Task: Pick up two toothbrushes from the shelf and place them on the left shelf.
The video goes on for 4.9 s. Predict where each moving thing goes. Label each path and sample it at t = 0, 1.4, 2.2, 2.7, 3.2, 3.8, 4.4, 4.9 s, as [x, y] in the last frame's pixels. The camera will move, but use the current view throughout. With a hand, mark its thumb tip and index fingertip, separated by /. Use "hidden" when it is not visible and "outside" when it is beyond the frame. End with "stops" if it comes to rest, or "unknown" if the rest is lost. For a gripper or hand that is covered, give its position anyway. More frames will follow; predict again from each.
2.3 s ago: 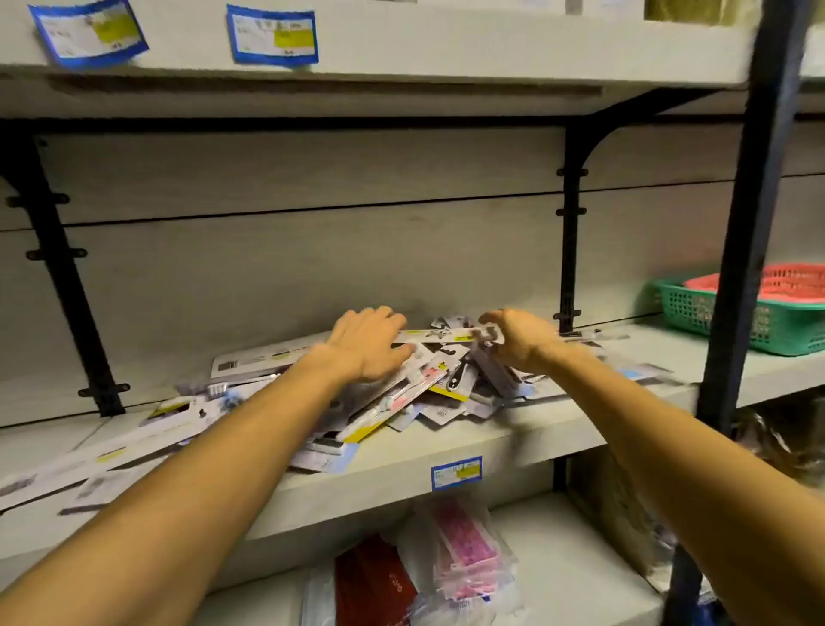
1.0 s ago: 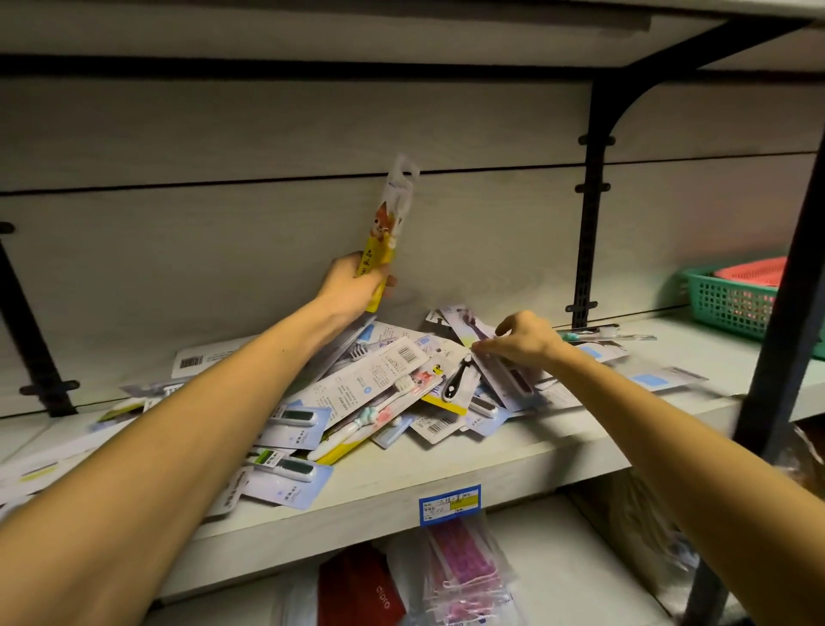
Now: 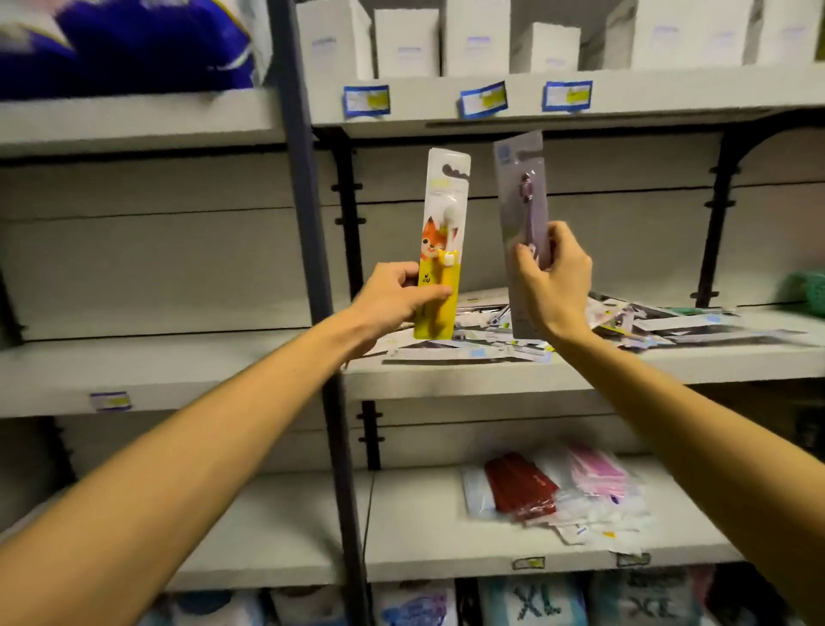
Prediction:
yellow fox children's toothbrush pack: [441, 245] [58, 346] outside outside outside hidden hidden hidden
purple toothbrush pack: [523, 232] [131, 337] [74, 340] [36, 352] [52, 361] hidden hidden hidden
left hand: [448, 290]/[449, 284] [92, 355]/[88, 349] [41, 362]/[52, 359] [46, 353]/[60, 346] [183, 367]/[194, 348] [384, 383]/[398, 357] [471, 325]/[467, 315] [488, 323]/[485, 315]
right hand: [522, 243]/[528, 249] [143, 338]/[155, 333] [87, 354]/[120, 348] [88, 347]/[118, 335] [235, 367]/[254, 340] [438, 380]/[447, 353] [524, 314]/[535, 300] [518, 289]/[541, 281]

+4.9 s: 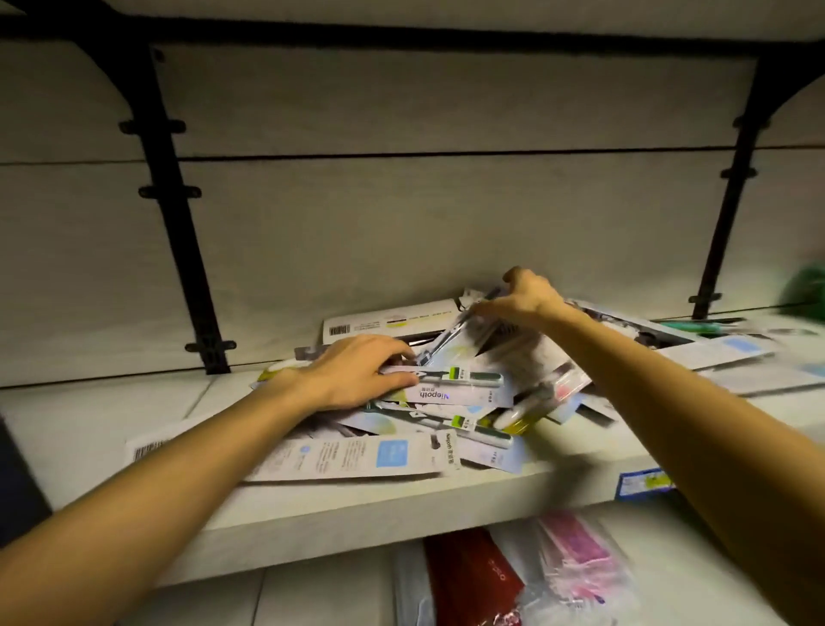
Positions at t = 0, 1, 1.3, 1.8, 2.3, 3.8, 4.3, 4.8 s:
dark green toothbrush in pale blue pack: [445, 381] [448, 271] [401, 280] [446, 344] [600, 344] [646, 363] stops
dark blue toothbrush in pale blue pack: [458, 329] [542, 219] [500, 217] [546, 276] [699, 306] [684, 332] [711, 326] [721, 310]
left hand: [419, 375]/[416, 352] [446, 275]/[433, 272] [410, 263]/[392, 255] [454, 337]/[440, 323] [631, 337]/[608, 320] [686, 339]/[658, 341] [689, 341]/[667, 333] [686, 341]/[663, 336]
right hand: [468, 307]/[502, 290] [576, 211]/[581, 210] [546, 224]/[542, 232] [585, 296]/[590, 287] [740, 340]/[729, 321] [700, 337]/[711, 351] [738, 326]/[726, 340] [750, 320]/[742, 330]

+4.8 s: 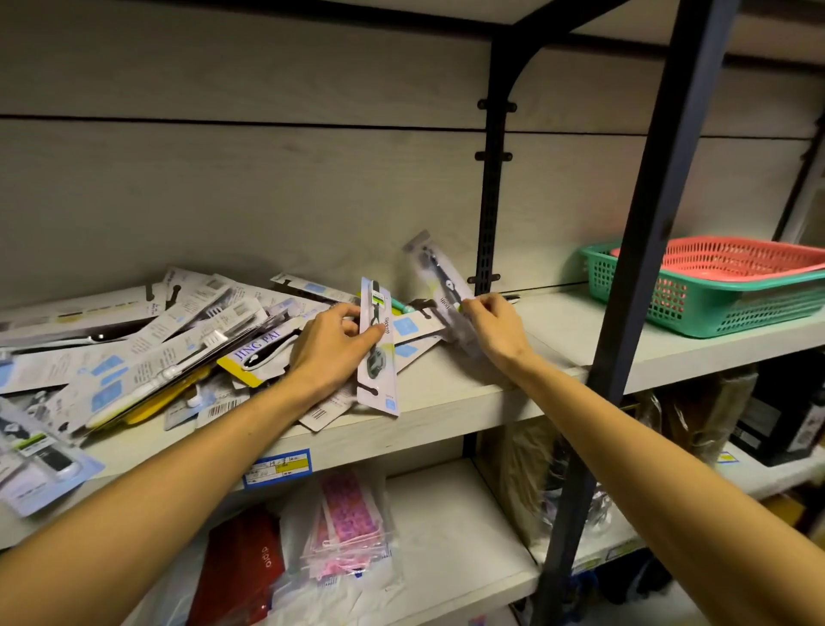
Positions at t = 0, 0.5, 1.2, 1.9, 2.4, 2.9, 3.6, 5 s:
dark green toothbrush in pale blue pack: [376, 346] [408, 324] [384, 324] [500, 327] [495, 346] stops
dark blue toothbrush in pale blue pack: [446, 290] [495, 314] [411, 330] [372, 314] [380, 315] [373, 299] [312, 252] hidden
black-and-white Jing Pai toothbrush pack: [482, 301] [482, 301] [482, 301] [482, 301] [432, 285] [439, 244] [343, 215] hidden
left hand: [383, 323]/[372, 318] [409, 311]/[403, 308] [379, 310]/[385, 308] [369, 301]/[366, 286] [380, 302]/[377, 286] [365, 286]/[370, 273] [306, 266]/[284, 224] unknown
right hand: [466, 300]/[468, 310] [507, 313]/[506, 317] [411, 301]/[409, 315] [513, 315]/[513, 320] [485, 306]/[477, 297] [482, 272]/[480, 275] [433, 240]/[417, 237] unknown

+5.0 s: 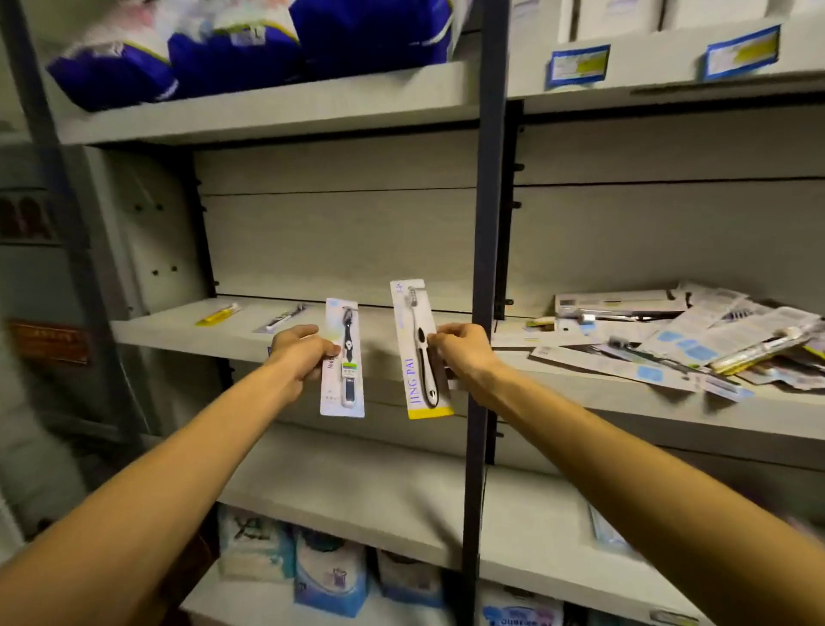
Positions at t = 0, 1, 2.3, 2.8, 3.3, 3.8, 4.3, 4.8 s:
dark blue toothbrush in pale blue pack: [343, 358] [376, 331] stops
black-and-white Jing Pai toothbrush pack: [420, 348] [374, 289] [260, 315] stops
dark green toothbrush in pale blue pack: [633, 361] [633, 361] [633, 361] [633, 361] [633, 361] [633, 361] [633, 361] [649, 352]
left hand: [337, 353]/[323, 330] [351, 310]/[349, 310] [261, 320]/[265, 317] [276, 314]/[277, 299] [374, 358]/[383, 342] [542, 370]/[555, 351] [585, 338]/[566, 325] [590, 339]/[557, 321]
right hand: [435, 339]/[426, 345] [388, 288]/[391, 288] [291, 320]/[299, 327] [308, 300]/[321, 308] [414, 370]/[419, 360] [633, 397]/[628, 381] [630, 354]/[645, 337] [637, 353]/[660, 356]

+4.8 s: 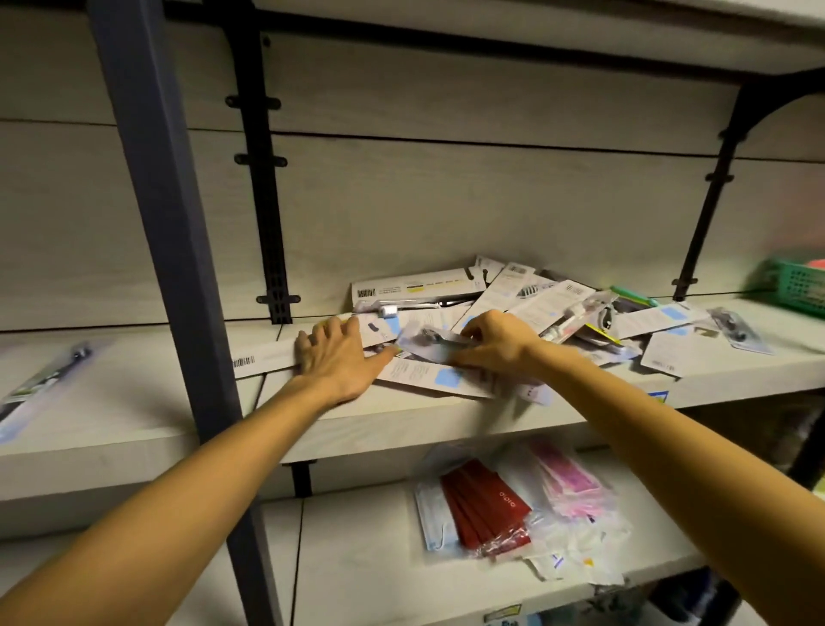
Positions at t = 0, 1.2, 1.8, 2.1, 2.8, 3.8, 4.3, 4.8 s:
dark green toothbrush in pale blue pack: [458, 348] [519, 298] [699, 309] [754, 316] [738, 327] stops
brown Jing Pai toothbrush pack: [286, 354] [397, 216] [630, 301] [693, 298] [675, 275] outside outside outside
left hand: [393, 344]/[354, 322] [409, 200]/[390, 192] [640, 218]/[615, 227] [661, 234]/[671, 244] [623, 220]/[624, 229] outside outside outside
right hand: [446, 355]/[468, 353] [516, 281]/[518, 280] [691, 291]/[699, 293] [752, 300]/[747, 308] [717, 282]/[712, 271] [118, 522]/[73, 466] outside outside

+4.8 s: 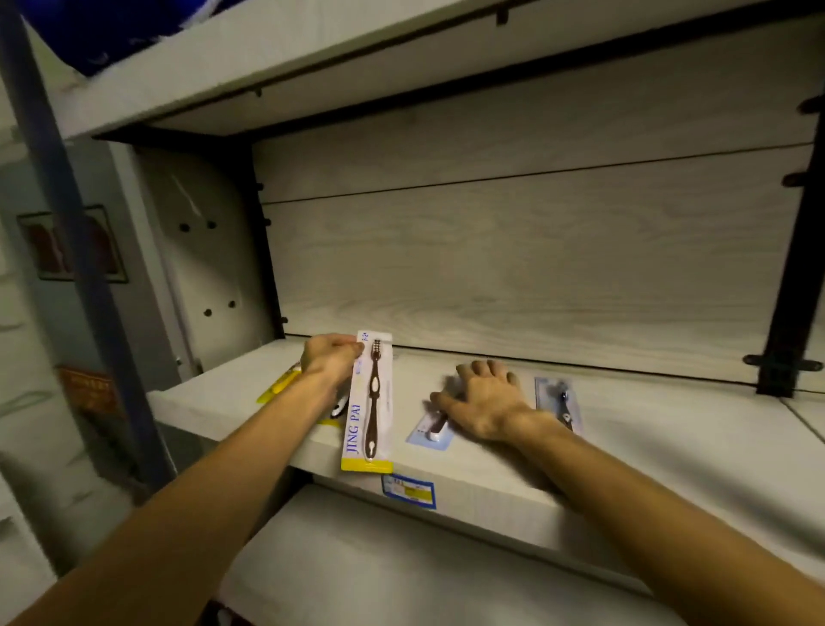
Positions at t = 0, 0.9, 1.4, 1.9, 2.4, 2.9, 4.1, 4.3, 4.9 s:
brown Jing Pai toothbrush pack: [370, 401] [387, 415] [385, 391] stops
left hand: [362, 349]/[361, 346] [441, 348]/[436, 347] outside outside outside outside outside outside outside
right hand: [433, 396]/[457, 377] [505, 395]/[532, 367] outside unknown

